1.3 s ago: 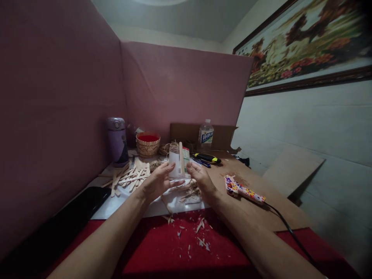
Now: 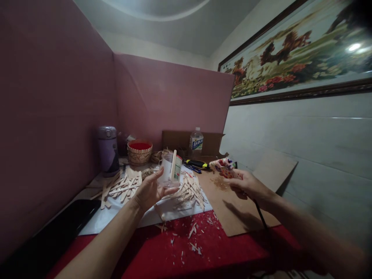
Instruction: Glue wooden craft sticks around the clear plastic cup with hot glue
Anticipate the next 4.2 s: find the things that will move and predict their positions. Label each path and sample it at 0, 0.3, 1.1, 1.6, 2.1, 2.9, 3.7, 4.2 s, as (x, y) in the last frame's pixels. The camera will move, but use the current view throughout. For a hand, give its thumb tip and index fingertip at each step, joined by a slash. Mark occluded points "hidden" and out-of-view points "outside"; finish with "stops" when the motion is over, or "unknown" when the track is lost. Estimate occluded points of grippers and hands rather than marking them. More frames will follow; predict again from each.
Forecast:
clear plastic cup with label: (170, 170) (173, 173) (177, 177) stops
floral hot glue gun: (223, 167) (215, 158) (202, 156) (203, 157) (201, 156) (202, 157) (203, 159) (202, 162)
left hand: (165, 168)/(173, 168) (169, 169)/(176, 172) (172, 171)/(181, 176) (172, 172)/(181, 175) stops
right hand: (223, 180)/(226, 180) (213, 172)/(219, 175) (199, 166)/(206, 175) (201, 165)/(210, 176) (200, 165)/(209, 175) (201, 166)/(209, 174) (200, 167)/(209, 175) (200, 171)/(205, 177)

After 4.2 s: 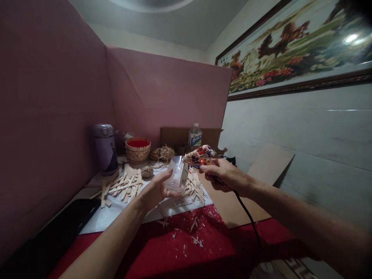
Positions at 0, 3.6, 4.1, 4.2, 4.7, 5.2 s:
floral hot glue gun: (202, 157) hidden hidden (199, 170) (199, 173) (199, 174)

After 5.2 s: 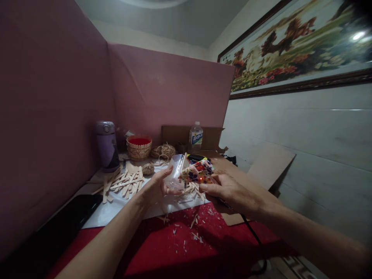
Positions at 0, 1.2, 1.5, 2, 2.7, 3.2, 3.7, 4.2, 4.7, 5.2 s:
clear plastic cup with label: (176, 173) (175, 172) (176, 173) (178, 172) (177, 172) (177, 167) (189, 159) (189, 161) (183, 169) (181, 175)
floral hot glue gun: (199, 171) (199, 169) (202, 164) (209, 158) (226, 182) (234, 188) stops
wooden craft stick: hidden hidden hidden hidden hidden hidden hidden (167, 186) (168, 167) (170, 171)
left hand: (175, 168)/(183, 168) (174, 165)/(182, 169) (173, 165)/(181, 167) (173, 167)/(181, 168) (175, 168)/(182, 171) (169, 163)/(181, 164) (164, 191)/(154, 191) (170, 187)/(165, 190) (170, 164)/(166, 166) (172, 168)/(168, 171)
right hand: (197, 187)/(210, 191) (197, 180)/(211, 191) (199, 175)/(209, 187) (206, 167)/(211, 176) (231, 186)/(227, 183) (184, 165)/(174, 168) (193, 157)/(186, 155) (194, 159)/(186, 156) (188, 165)/(179, 162) (183, 170)/(174, 167)

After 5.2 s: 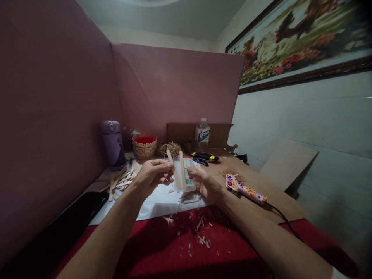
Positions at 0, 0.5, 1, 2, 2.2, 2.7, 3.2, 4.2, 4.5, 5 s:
wooden craft stick: (173, 169) (175, 171) (175, 172) (176, 174) (176, 174) (175, 173) (175, 175) (181, 168) stops
left hand: (175, 166)/(171, 169) (178, 168)/(171, 172) (180, 169)/(172, 173) (182, 170)/(172, 175) (182, 169)/(173, 175) (182, 169)/(173, 174) (184, 168)/(174, 175) (186, 171)/(182, 152) (185, 172)/(181, 151) (181, 162)/(172, 152)

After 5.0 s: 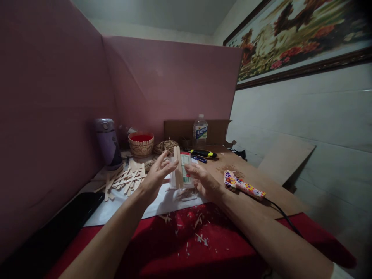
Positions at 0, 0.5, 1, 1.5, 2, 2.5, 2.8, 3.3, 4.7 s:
wooden craft stick: (176, 167) (175, 170) (173, 172) (179, 163) (180, 163) (182, 163) (183, 164) (183, 164) (179, 177)
left hand: (177, 159)/(169, 150) (176, 161)/(174, 155) (176, 159)/(177, 155) (183, 168)/(176, 153) (184, 169)/(176, 154) (185, 171)/(179, 155) (187, 172)/(178, 155) (188, 173)/(178, 156) (176, 159)/(176, 163)
right hand: (184, 165)/(175, 161) (183, 167)/(174, 162) (181, 169)/(174, 163) (186, 162)/(178, 159) (188, 161)/(179, 158) (192, 158)/(182, 156) (192, 157)/(183, 155) (191, 157)/(182, 158) (184, 167)/(176, 162)

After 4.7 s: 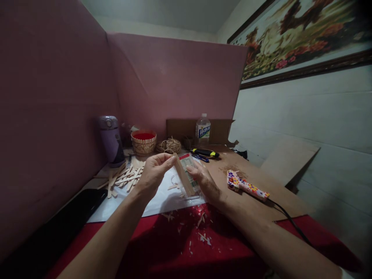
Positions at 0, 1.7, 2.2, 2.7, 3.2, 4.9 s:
clear plastic cup with label: (188, 175) (193, 164) (192, 166) (190, 166) (189, 168) (187, 162)
wooden craft stick: (182, 175) (188, 161) (186, 162) (185, 165) (183, 167) (177, 160)
left hand: (180, 157)/(179, 161) (186, 164)/(176, 152) (192, 173)/(182, 155) (190, 171)/(182, 156) (191, 167)/(187, 160) (185, 161)/(187, 157)
right hand: (187, 166)/(179, 161) (197, 155)/(187, 155) (196, 156)/(186, 156) unknown

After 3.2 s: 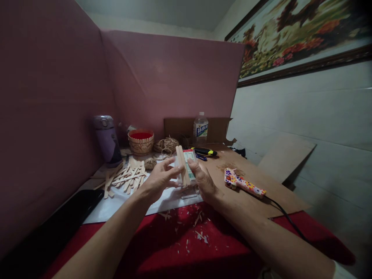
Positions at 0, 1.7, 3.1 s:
clear plastic cup with label: (185, 167) (183, 161) (162, 156)
wooden craft stick: (180, 166) (173, 159) (159, 157)
left hand: (187, 166)/(184, 159) (182, 160)/(184, 156) (168, 161)/(161, 152)

